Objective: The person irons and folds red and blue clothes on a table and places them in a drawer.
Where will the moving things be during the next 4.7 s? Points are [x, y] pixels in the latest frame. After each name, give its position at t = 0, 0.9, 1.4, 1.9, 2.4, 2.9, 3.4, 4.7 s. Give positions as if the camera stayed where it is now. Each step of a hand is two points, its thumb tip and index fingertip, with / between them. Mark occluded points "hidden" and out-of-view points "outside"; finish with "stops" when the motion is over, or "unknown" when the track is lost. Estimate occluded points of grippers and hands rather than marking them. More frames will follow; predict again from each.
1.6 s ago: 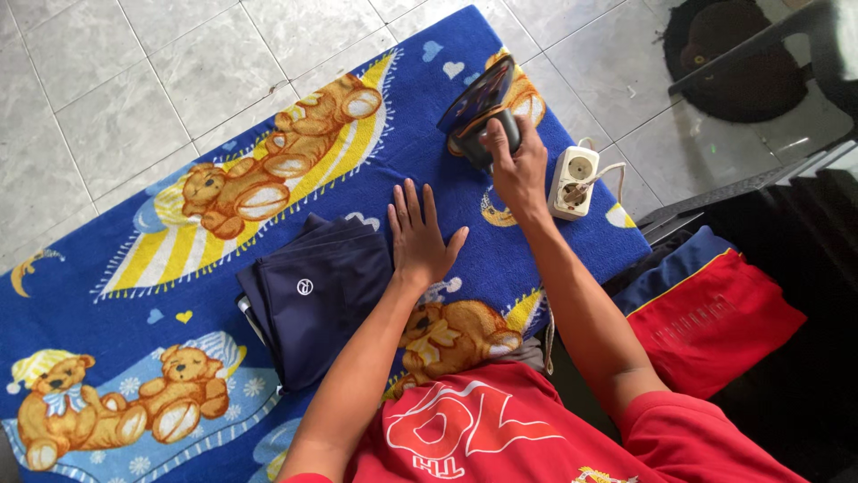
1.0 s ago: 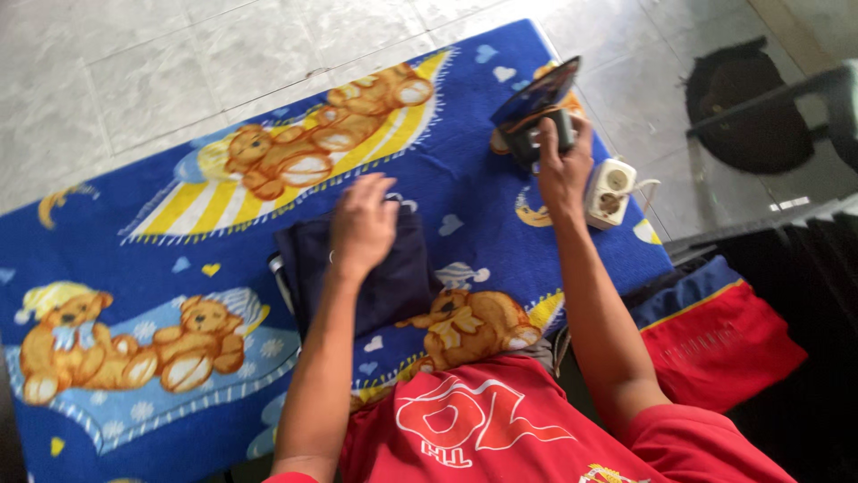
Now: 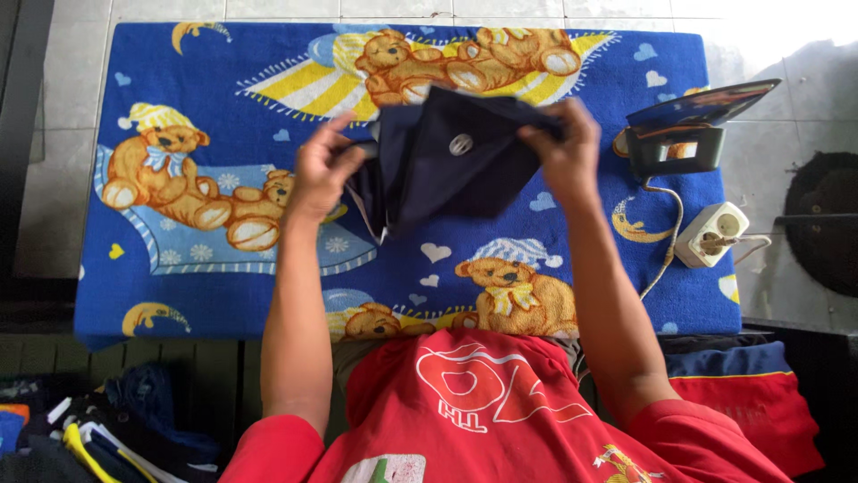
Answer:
navy shorts with light striped waistband: [449, 158] [447, 163] [462, 254] [455, 248] [453, 186] [454, 187] [431, 190] [429, 192]
left hand: [366, 153]/[354, 116] [358, 187]/[338, 185] [375, 200]/[353, 180] [374, 179]/[366, 173] [363, 122]/[321, 102] [360, 244]/[329, 238] [303, 218]/[273, 206] [444, 236]/[436, 248]
right hand: [520, 133]/[542, 122] [526, 159]/[543, 147] [554, 195]/[576, 187] [533, 151]/[545, 140] [546, 88]/[575, 70] [518, 248]/[566, 226] [503, 261]/[518, 278] [526, 244]/[563, 198]

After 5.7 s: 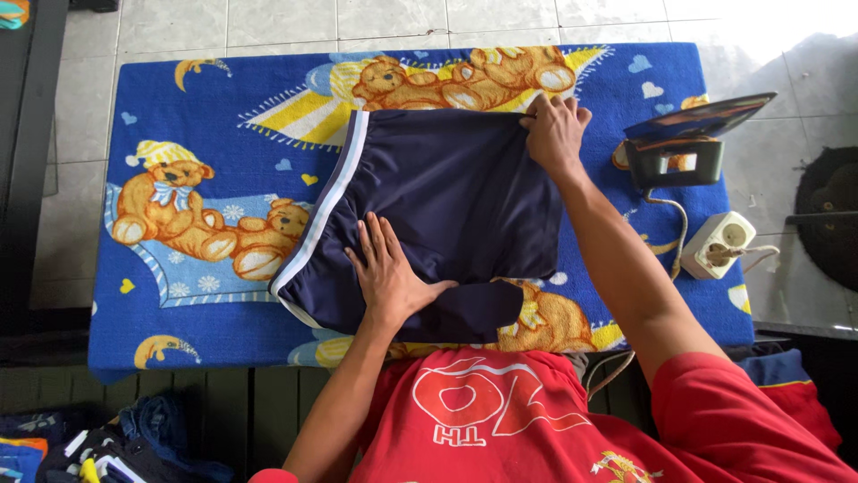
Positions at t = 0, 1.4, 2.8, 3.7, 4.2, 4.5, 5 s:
dark electric clothes iron: [678, 144] [678, 144] [678, 144] [678, 144] [678, 177] [624, 119] [393, 167]
navy shorts with light striped waistband: [429, 221] [429, 255] stops
left hand: [453, 283]/[377, 215] [441, 263]/[392, 189] [455, 215]/[438, 162] [447, 194]/[436, 153] [458, 249]/[435, 206] [399, 260]/[357, 226] [387, 253]/[355, 225]
right hand: [522, 120]/[533, 112] [460, 275]/[495, 210] [463, 189]/[493, 151] [482, 254]/[519, 211] [666, 197]/[708, 199] [622, 130]/[641, 114] [366, 159]/[388, 134]

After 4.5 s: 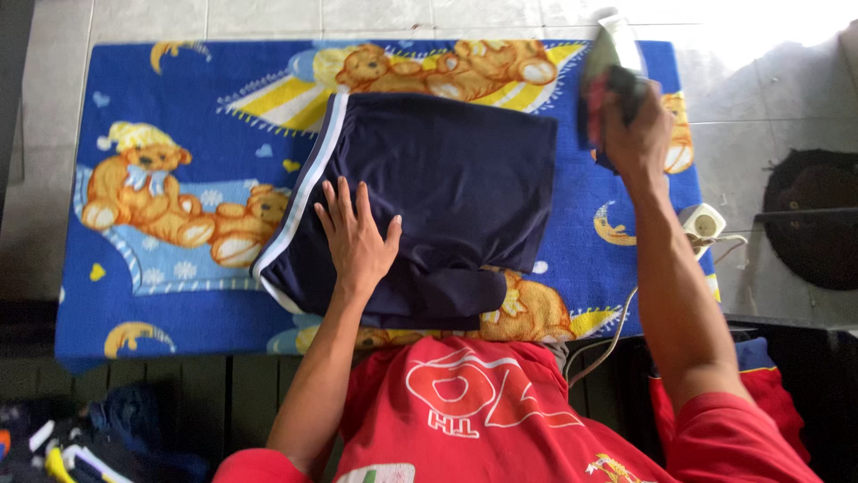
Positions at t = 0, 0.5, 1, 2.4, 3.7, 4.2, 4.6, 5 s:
dark electric clothes iron: [614, 91] [392, 129] [410, 190] [394, 201] [466, 200] [460, 191] [461, 192] [474, 209]
navy shorts with light striped waistband: [418, 208] [418, 208] [413, 195] [399, 217] [400, 214] [406, 216] [406, 215] [414, 217]
left hand: [399, 219]/[359, 183] [387, 211]/[358, 181] [310, 193]/[265, 182] [282, 192]/[289, 215] [404, 270]/[409, 250] [508, 281]/[509, 274] [520, 291]/[519, 289] [491, 289]/[489, 280]
right hand: [612, 99]/[629, 86] [372, 117]/[393, 95] [398, 189]/[420, 172] [373, 215]/[379, 192] [451, 205]/[463, 185] [443, 192]/[464, 176] [445, 192]/[464, 178] [456, 205]/[477, 190]

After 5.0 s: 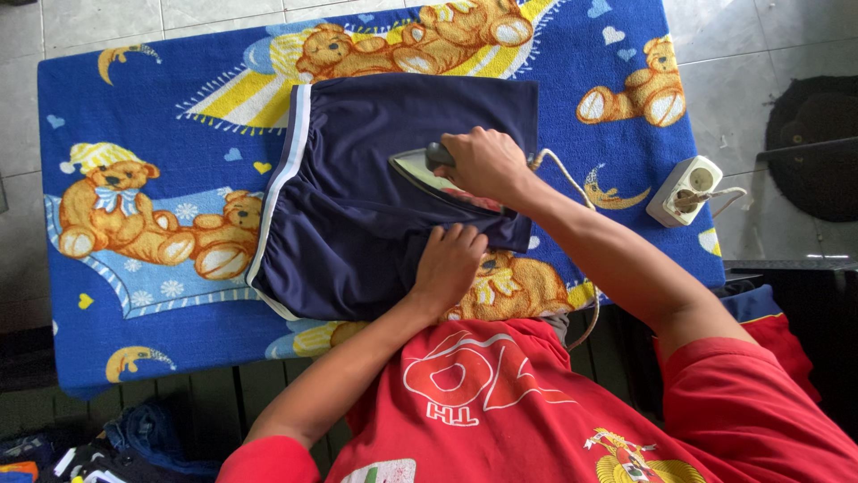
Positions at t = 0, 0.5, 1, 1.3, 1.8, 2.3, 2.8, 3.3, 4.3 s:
dark electric clothes iron: [452, 176] [458, 178] [448, 156] [447, 155] [475, 125] [500, 115] [498, 164] [469, 154] [498, 201]
navy shorts with light striped waistband: [391, 193] [393, 193] [378, 186] [382, 188] [378, 184] [378, 184] [378, 184] [374, 193] [382, 197]
left hand: [481, 256]/[478, 247] [504, 253]/[500, 249] [522, 240]/[504, 230] [531, 238]/[518, 233] [432, 192]/[414, 165] [447, 220]/[394, 143] [443, 203]/[390, 138] [477, 264]/[473, 243] [482, 262]/[477, 249]
right hand: [434, 174]/[453, 156] [442, 174]/[461, 154] [433, 157]/[453, 139] [433, 156]/[453, 135] [463, 112]/[484, 98] [492, 94]/[517, 84] [489, 159]/[507, 147] [454, 146]/[474, 131] [493, 208]/[503, 186]

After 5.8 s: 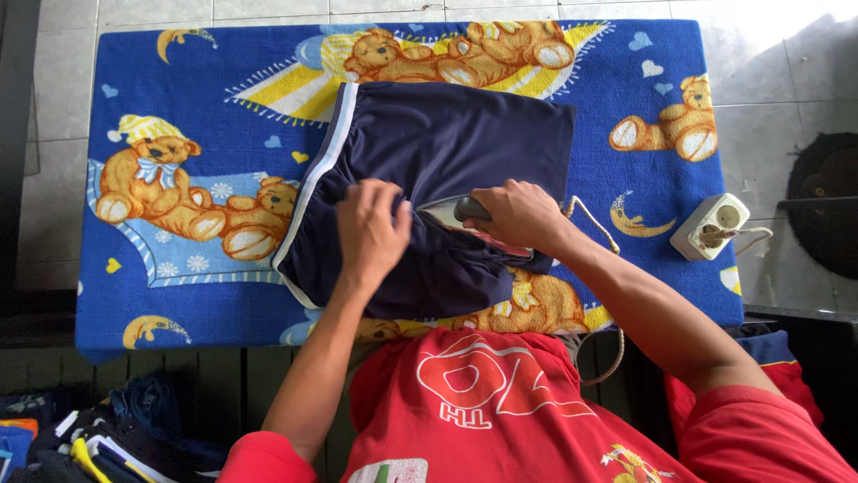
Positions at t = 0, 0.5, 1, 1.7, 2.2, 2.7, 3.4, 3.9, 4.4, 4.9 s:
dark electric clothes iron: [479, 223] [481, 182] [425, 189] [436, 180] [512, 161] [488, 154] [450, 127] [435, 154] [424, 173] [421, 176]
left hand: [408, 208]/[398, 195] [399, 222]/[347, 178] [397, 224]/[332, 171] [370, 209]/[332, 178] [375, 184]/[330, 171] [365, 105]/[341, 106] [351, 100]/[329, 89] [352, 121]/[355, 95] [345, 123]/[357, 93] [341, 121]/[358, 93]
right hand: [463, 224]/[480, 209] [469, 168]/[490, 154] [404, 186]/[424, 169] [425, 177]/[441, 161] [505, 142]/[531, 137] [476, 137]/[497, 125] [436, 109]/[459, 97] [420, 142]/[441, 126] [406, 172]/[422, 153] [400, 179]/[417, 162]

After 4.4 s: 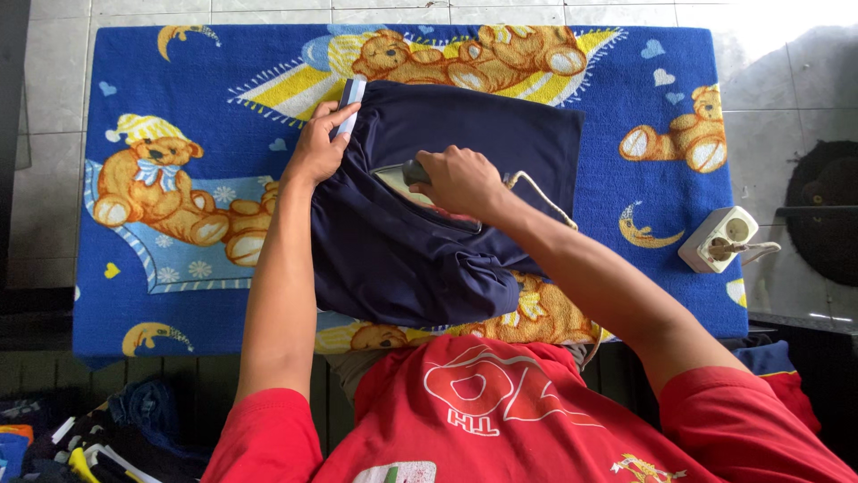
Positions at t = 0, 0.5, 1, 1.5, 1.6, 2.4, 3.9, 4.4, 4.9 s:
dark electric clothes iron: [429, 188] [425, 191] [407, 184] [429, 172] [423, 155] [411, 137] [424, 187] [525, 244] [430, 214]
navy shorts with light striped waistband: [432, 201] [432, 203] [431, 206] [436, 222] [440, 222] [440, 212] [437, 229] stops
left hand: [348, 134]/[360, 104] [343, 132]/[361, 104] [337, 131]/[357, 104] [348, 143]/[347, 114] [355, 147]/[351, 114] [361, 152]/[349, 110] [343, 145]/[355, 118] [349, 144]/[361, 118] [349, 157]/[360, 126]
right hand: [410, 187]/[427, 167] [404, 194]/[421, 176] [381, 181]/[402, 164] [413, 158]/[435, 145] [409, 137]/[429, 126] [391, 122]/[412, 102] [404, 188]/[419, 169] [518, 248]/[530, 230] [404, 213]/[421, 195]

